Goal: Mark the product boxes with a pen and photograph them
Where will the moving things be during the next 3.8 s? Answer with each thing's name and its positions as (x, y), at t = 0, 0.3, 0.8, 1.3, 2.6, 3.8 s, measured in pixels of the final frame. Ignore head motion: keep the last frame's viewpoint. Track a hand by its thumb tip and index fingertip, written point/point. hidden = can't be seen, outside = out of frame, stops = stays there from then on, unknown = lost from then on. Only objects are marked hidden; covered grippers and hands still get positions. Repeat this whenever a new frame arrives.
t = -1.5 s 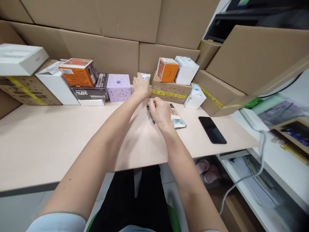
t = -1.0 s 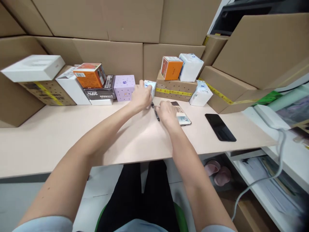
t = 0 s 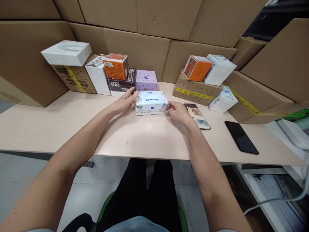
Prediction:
white and blue tissue pack: (152, 103) (152, 103) (155, 104) (153, 104) (153, 108) (156, 111)
black pen: (178, 110) (179, 113) (180, 118) (180, 118) (198, 93) (179, 97)
left hand: (139, 94)/(135, 87) (139, 113)/(140, 90) (142, 99)/(144, 106) (142, 112)/(141, 87) (146, 118)/(150, 105) (152, 121)/(158, 113)
right hand: (171, 111)/(162, 106) (165, 110)/(163, 110) (170, 98)/(169, 101) (172, 93)/(170, 102) (191, 85)/(190, 91) (166, 96)/(167, 101)

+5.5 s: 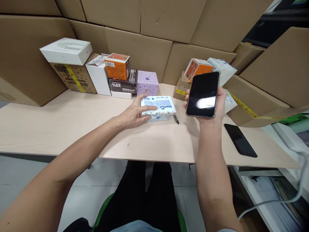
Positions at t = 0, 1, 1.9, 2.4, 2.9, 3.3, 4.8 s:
white and blue tissue pack: (158, 108) (148, 107) (158, 108) (160, 108) (156, 78) (147, 65) (145, 68)
smartphone in patterned case: hidden (169, 107) (196, 98) (192, 117) (193, 118) (193, 117) (197, 119)
orange product box: (198, 68) (198, 68) (198, 68) (198, 68) (198, 68) (198, 68) (155, 105)
left hand: (151, 119)/(157, 111) (152, 118)/(154, 110) (147, 119)/(155, 108) (148, 118)/(156, 108) (152, 93)/(153, 79) (170, 78)/(167, 57) (161, 97)/(158, 91)

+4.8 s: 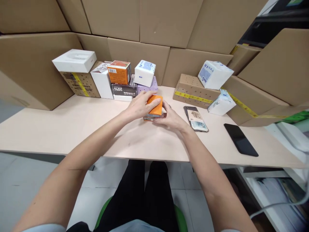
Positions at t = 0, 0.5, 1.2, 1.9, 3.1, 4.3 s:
black pen: hidden hidden hidden hidden (174, 108) (177, 100)
left hand: (159, 99)/(157, 93) (146, 117)/(153, 104) (150, 111)/(149, 94) (152, 127)/(151, 97) (151, 123)/(150, 97) (150, 123)/(158, 110)
right hand: (154, 120)/(155, 99) (155, 119)/(155, 103) (160, 104)/(155, 113) (162, 103)/(159, 113) (174, 108)/(176, 112) (165, 102)/(165, 105)

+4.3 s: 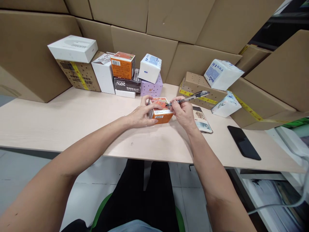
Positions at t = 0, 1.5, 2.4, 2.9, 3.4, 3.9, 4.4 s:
black pen: (188, 99) (174, 109) (174, 113) stops
smartphone in patterned case: (202, 120) (202, 120) (197, 109) (177, 104) (171, 108) stops
orange product box: (161, 110) (160, 110) (160, 110) (155, 107) (151, 108) stops
left hand: (154, 121)/(163, 108) (155, 123)/(158, 100) (155, 121)/(155, 98) (156, 119)/(154, 93) stops
right hand: (172, 100)/(172, 104) (172, 115)/(177, 119) (191, 105)/(195, 105) (184, 94)/(164, 95) (175, 99)/(159, 98) stops

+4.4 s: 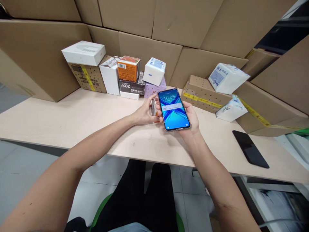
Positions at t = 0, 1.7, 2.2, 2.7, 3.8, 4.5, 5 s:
smartphone in patterned case: (173, 110) (205, 127) stops
orange product box: (154, 109) (130, 99) stops
white and blue tissue pack: (228, 79) (225, 77) (211, 71) (159, 114) (161, 114) stops
left hand: (160, 121)/(159, 94) (156, 125)/(158, 126) (148, 111)/(156, 105) (151, 98)/(154, 93) (153, 124)/(156, 105) (152, 106)/(151, 102) (155, 104)/(159, 105)
right hand: (180, 101)/(163, 100) (217, 82)/(256, 70) (215, 83)/(230, 72) (172, 123)/(172, 105) (175, 123)/(174, 102) (177, 108)/(173, 107) (181, 107)/(181, 111)

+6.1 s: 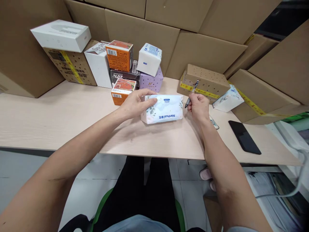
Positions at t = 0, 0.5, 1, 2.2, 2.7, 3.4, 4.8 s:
black pen: (192, 94) (207, 91) (195, 91) (210, 87) (182, 116) (181, 114) hidden
smartphone in patterned case: (212, 121) (212, 121) (212, 121) (212, 121) (212, 121) (202, 112) hidden
white and blue tissue pack: (163, 109) (165, 106) (162, 105) (163, 105) (162, 105) (162, 104) (150, 95)
left hand: (157, 101)/(157, 98) (165, 109)/(161, 96) (159, 114)/(166, 111) (157, 113)/(165, 111) (154, 112)/(164, 109) (155, 113)/(164, 110) (159, 112)/(161, 110)
right hand: (190, 91)/(192, 99) (206, 84)/(199, 88) (179, 88)/(179, 94) (193, 87)/(193, 93) (179, 110)/(183, 113) (194, 109)/(201, 108) (183, 95)/(161, 97)

